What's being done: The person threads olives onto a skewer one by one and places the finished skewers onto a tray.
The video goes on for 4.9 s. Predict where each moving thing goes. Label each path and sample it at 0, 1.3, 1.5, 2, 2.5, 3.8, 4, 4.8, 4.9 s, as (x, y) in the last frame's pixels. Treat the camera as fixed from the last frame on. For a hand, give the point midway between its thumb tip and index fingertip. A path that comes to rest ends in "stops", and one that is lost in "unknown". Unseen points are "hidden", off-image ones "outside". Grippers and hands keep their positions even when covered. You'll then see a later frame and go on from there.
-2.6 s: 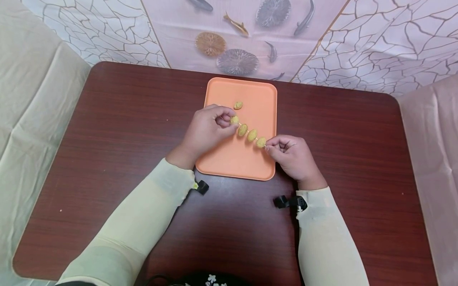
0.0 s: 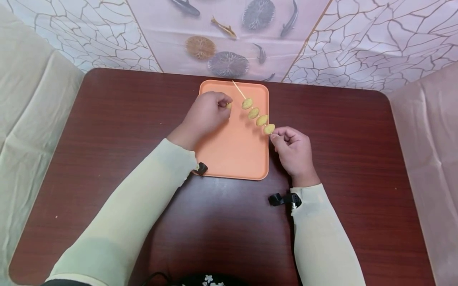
wooden skewer with green olives: (253, 113) (240, 128) (240, 128) (239, 129) (238, 130) stops
green olive: (247, 103) (232, 122) (231, 122) (230, 123) stops
small green olive: (229, 106) (207, 103) (208, 103) (207, 104) (208, 106) (220, 116) stops
left hand: (233, 107) (212, 102) (213, 103) (214, 104) (213, 108) (226, 118) stops
right hand: (276, 136) (269, 145) (269, 145) (267, 145) (267, 146) (265, 146) (265, 146) (263, 147) (262, 148)

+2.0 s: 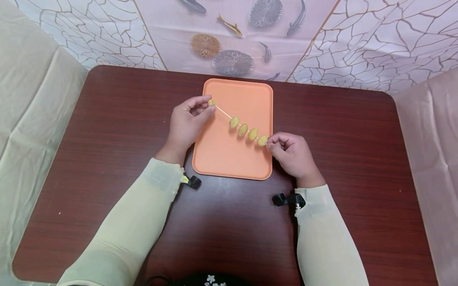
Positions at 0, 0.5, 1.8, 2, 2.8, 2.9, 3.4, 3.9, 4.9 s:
wooden skewer with green olives: (243, 129) (242, 130) (242, 130) (242, 131) (239, 130) (239, 131) (239, 133) (240, 128) (252, 117)
green olive: (234, 122) (233, 124) (233, 124) (233, 124) (231, 124) (231, 124) (231, 126) (234, 121) (250, 109)
small green olive: (211, 103) (212, 105) (224, 115) (224, 116) (224, 116) (224, 116) (225, 117) (228, 113) (249, 101)
left hand: (218, 103) (218, 106) (230, 117) stops

